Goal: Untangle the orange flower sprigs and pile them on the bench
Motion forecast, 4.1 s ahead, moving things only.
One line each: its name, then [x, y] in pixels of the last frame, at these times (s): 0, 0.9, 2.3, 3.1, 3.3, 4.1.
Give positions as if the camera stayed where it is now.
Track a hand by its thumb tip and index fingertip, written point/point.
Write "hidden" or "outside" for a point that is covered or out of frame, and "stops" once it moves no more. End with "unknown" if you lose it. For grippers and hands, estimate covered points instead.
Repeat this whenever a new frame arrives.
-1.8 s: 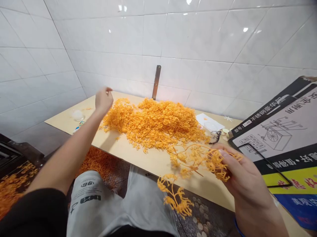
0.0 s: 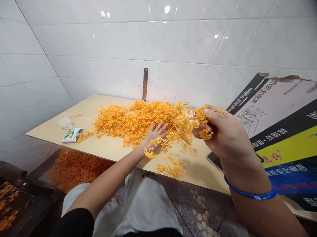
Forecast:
orange flower sprig: [183, 130] [166, 104] [157, 167] [147, 162] [147, 162] [132, 213]
left hand: [168, 139]/[170, 136] [154, 94]/[156, 100] [155, 167]/[149, 136] [137, 141]/[140, 149] [139, 147]/[140, 156] [123, 197]/[121, 216]
right hand: [199, 109]/[204, 122] [185, 83]/[169, 90] [145, 149]/[150, 156] [143, 163]/[152, 168] [144, 165]/[152, 171] [149, 214]/[145, 213]

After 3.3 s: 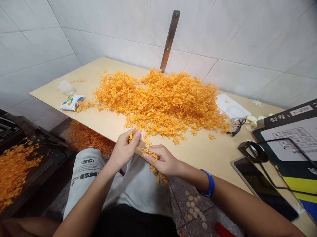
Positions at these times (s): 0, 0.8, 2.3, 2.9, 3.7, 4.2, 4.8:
orange flower sprig: [148, 154] [124, 196] [159, 160] [154, 158] [148, 164] [145, 164] [129, 176]
left hand: [141, 133]/[140, 144] [116, 179]/[113, 195] [148, 118]/[157, 117] [144, 140]/[150, 141] [146, 148]/[143, 156] [140, 145]/[140, 153] [141, 152]/[139, 159]
right hand: [143, 157]/[152, 165] [141, 201]/[137, 199] [152, 142]/[149, 154] [148, 147]/[147, 149] [143, 153]/[149, 161] [144, 154]/[153, 165] [144, 163]/[143, 171]

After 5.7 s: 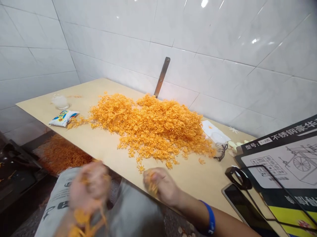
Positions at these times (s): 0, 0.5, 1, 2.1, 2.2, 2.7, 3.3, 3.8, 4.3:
orange flower sprig: [89, 207] [113, 187] [125, 181] [110, 191] [113, 192] [133, 184] [123, 182] [110, 183] [91, 168]
left hand: [93, 165]/[84, 181] [106, 162]/[105, 163] [132, 164]/[131, 156] [109, 158]/[111, 159] [112, 157]/[115, 158] [137, 169]/[140, 159] [137, 178]/[144, 165] [129, 172]/[136, 177] [111, 156]/[121, 159]
right hand: [153, 171]/[153, 184] [160, 146]/[165, 155] [163, 141]/[170, 148] [171, 139]/[166, 133] [158, 152]/[155, 152] [137, 176]/[142, 186] [135, 180]/[140, 190] [138, 186]/[140, 196] [165, 152]/[151, 144]

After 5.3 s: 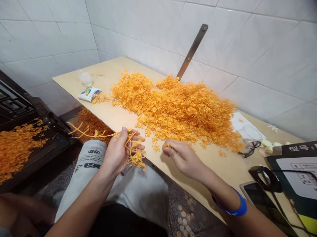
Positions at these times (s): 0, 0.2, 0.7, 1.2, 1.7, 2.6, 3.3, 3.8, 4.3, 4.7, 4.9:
orange flower sprig: [118, 138] [122, 139] [134, 150] [108, 133] [127, 141] [114, 130] [124, 127] [129, 133] [128, 143] [129, 145] [135, 145]
left hand: [130, 125]/[137, 135] [131, 127]/[140, 134] [155, 140]/[162, 147] [112, 120]/[120, 128] [137, 128]/[149, 137] [124, 123]/[126, 134] [133, 126]/[138, 129] [151, 134]/[155, 136] [159, 141]/[160, 135] [160, 139]/[168, 145] [166, 143]/[173, 146]
right hand: [166, 146]/[168, 156] [185, 135]/[176, 121] [153, 153]/[164, 164] [174, 144]/[168, 148] [155, 154]/[154, 152] [159, 160]/[170, 173] [183, 127]/[178, 126] [159, 149]/[165, 149] [155, 150]/[153, 152] [155, 154]/[163, 164] [155, 158]/[163, 165]

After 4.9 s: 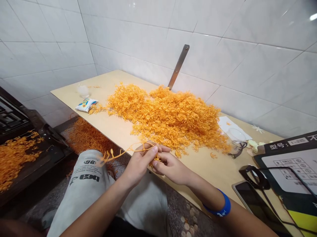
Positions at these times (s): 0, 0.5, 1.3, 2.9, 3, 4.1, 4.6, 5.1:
orange flower sprig: [130, 151] [144, 147] [55, 130] hidden hidden hidden hidden hidden
orange flower sprig: hidden hidden hidden hidden hidden [142, 37] [148, 35] [162, 109]
left hand: [157, 147]/[165, 150] [158, 145]/[166, 153] [97, 130]/[103, 130] [88, 135]/[85, 137] [87, 134]/[85, 137] [123, 106]/[124, 98] [122, 70]/[127, 67] [152, 108]/[152, 107]
right hand: [148, 162]/[157, 169] [146, 166]/[146, 165] [159, 153]/[156, 154] [174, 124]/[182, 132] [174, 122]/[181, 130] [154, 11]/[152, 13] [164, 0]/[169, 12] [170, 107]/[169, 107]

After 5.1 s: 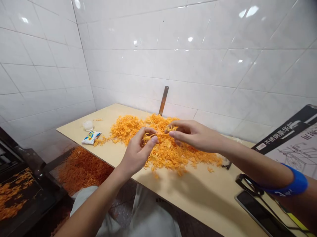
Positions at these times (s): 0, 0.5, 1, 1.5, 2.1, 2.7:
orange flower sprig: [162, 137] [176, 159] [183, 170] [171, 144] [167, 141] [178, 148]
left hand: [156, 137]/[155, 136] [144, 136]/[143, 149] [114, 128]/[112, 139] [155, 136]/[152, 137] [169, 141]/[166, 138] [181, 165]/[177, 168]
right hand: [168, 136]/[167, 135] [166, 155]/[183, 163] [177, 165]/[198, 168] [182, 131]/[194, 143] [172, 126]/[169, 132] [194, 107]/[191, 118]

